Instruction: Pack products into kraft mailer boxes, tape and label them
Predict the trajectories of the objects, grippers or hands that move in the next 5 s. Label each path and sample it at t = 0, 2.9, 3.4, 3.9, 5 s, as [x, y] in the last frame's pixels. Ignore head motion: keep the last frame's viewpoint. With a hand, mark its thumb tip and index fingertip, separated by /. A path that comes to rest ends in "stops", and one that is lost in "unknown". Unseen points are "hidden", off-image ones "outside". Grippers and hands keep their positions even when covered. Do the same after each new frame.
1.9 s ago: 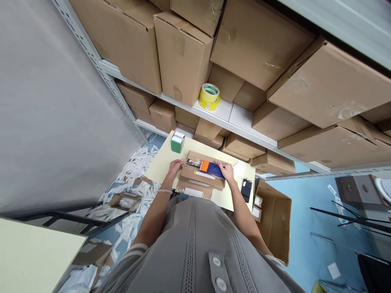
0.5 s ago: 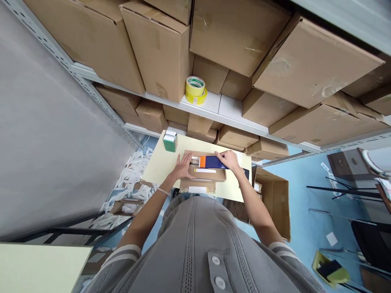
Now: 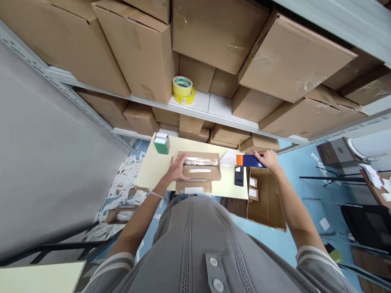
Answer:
kraft cardboard mailer box: [198, 168] [213, 156] [210, 160] [200, 168] [193, 170]
orange and blue tape dispenser: [247, 160] [229, 187] stops
left hand: [189, 180]/[187, 155] [181, 156]/[187, 155] [182, 170]/[184, 163] [160, 162]/[169, 165] [170, 161]/[164, 154]
right hand: [250, 151]/[254, 159] [253, 166]/[243, 169] [234, 170]/[224, 169] [235, 171]/[230, 171] [199, 189]/[202, 180]

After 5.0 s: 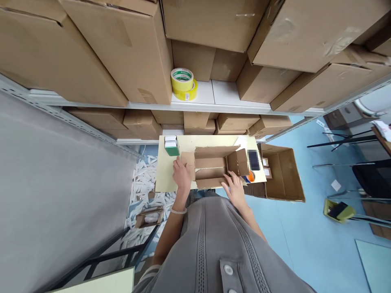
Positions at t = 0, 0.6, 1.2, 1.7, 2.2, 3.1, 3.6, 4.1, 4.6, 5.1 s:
kraft cardboard mailer box: [212, 167] [218, 167] [216, 168] [204, 186] [166, 266] outside outside outside outside outside
left hand: [187, 163]/[179, 157] [203, 172]/[188, 160] [210, 178]/[200, 168] [192, 195]/[177, 194] outside outside outside outside unknown
right hand: [224, 184]/[223, 175] [234, 178]/[239, 166] [236, 165]/[237, 164] [221, 171]/[222, 169] [175, 227]/[177, 217] outside outside outside outside outside

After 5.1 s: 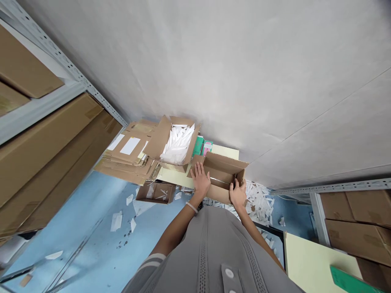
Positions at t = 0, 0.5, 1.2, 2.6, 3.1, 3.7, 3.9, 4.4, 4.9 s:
handful of white paper strips: hidden hidden hidden [160, 140] [159, 149] [169, 157] [140, 165] [215, 168] [207, 173]
left hand: [208, 173]/[201, 163] [207, 173]/[201, 164] [184, 147]/[174, 137] [163, 139]/[163, 138] [166, 147]/[165, 146] [177, 158]/[156, 147] [149, 160]/[127, 151] [218, 172]/[217, 164] [190, 150]/[191, 145]
right hand: [233, 183]/[236, 179] [224, 190]/[225, 186] [225, 189]/[224, 192] stops

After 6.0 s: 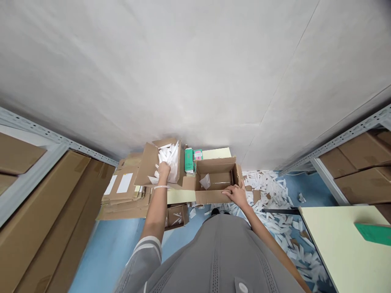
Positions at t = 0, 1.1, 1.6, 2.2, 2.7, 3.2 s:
handful of white paper strips: [164, 161] [209, 174] hidden hidden hidden hidden
handful of white paper strips: hidden hidden hidden [174, 150] [163, 148] [165, 151]
left hand: [173, 165]/[169, 163] [210, 171]/[209, 162] [190, 164]/[191, 158] [181, 162]/[173, 153] [166, 157]/[165, 156] [175, 157]/[175, 156]

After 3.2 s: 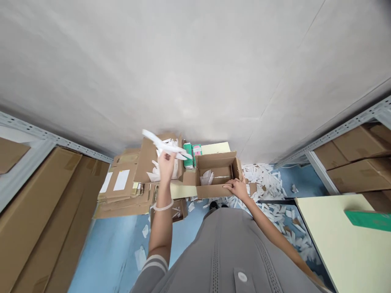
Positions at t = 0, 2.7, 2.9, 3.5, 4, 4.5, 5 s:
handful of white paper strips: hidden [189, 164] [216, 170] [223, 174] hidden hidden hidden
left hand: [176, 152]/[175, 151] [188, 163]/[187, 164] [214, 168]/[215, 166] [217, 170]/[219, 161] [213, 168]/[210, 155] [165, 170]/[162, 164] [165, 175]/[164, 173]

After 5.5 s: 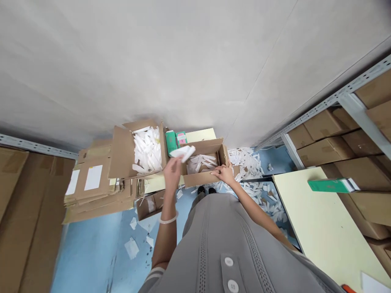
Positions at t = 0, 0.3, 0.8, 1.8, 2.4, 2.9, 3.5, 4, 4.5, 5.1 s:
kraft cardboard mailer box: [203, 162] [203, 162] [201, 162] [275, 194] [347, 243] [368, 236] stops
bundle of green product boxes: [332, 186] [332, 186] [332, 186] [332, 186] [332, 186] [332, 186] [332, 186] [332, 180] [352, 186] [345, 230]
handful of white paper strips: [182, 153] [215, 159] hidden hidden hidden hidden hidden hidden hidden hidden
left hand: [180, 162]/[182, 155] [196, 177]/[198, 169] [192, 180]/[197, 176] [259, 204]/[262, 205] [323, 234]/[322, 236] [342, 225]/[344, 230] [371, 200]/[367, 185] [356, 190]/[356, 180] outside/[375, 174] [372, 232]/[362, 215]
right hand: [212, 171]/[212, 173] [211, 172]/[212, 173] [212, 176]/[212, 174] [282, 218]/[277, 214] [343, 265]/[335, 260] [363, 256]/[356, 254] [362, 257]/[357, 256] [362, 257]/[357, 256] [361, 256]/[358, 256] [355, 254]/[355, 255]

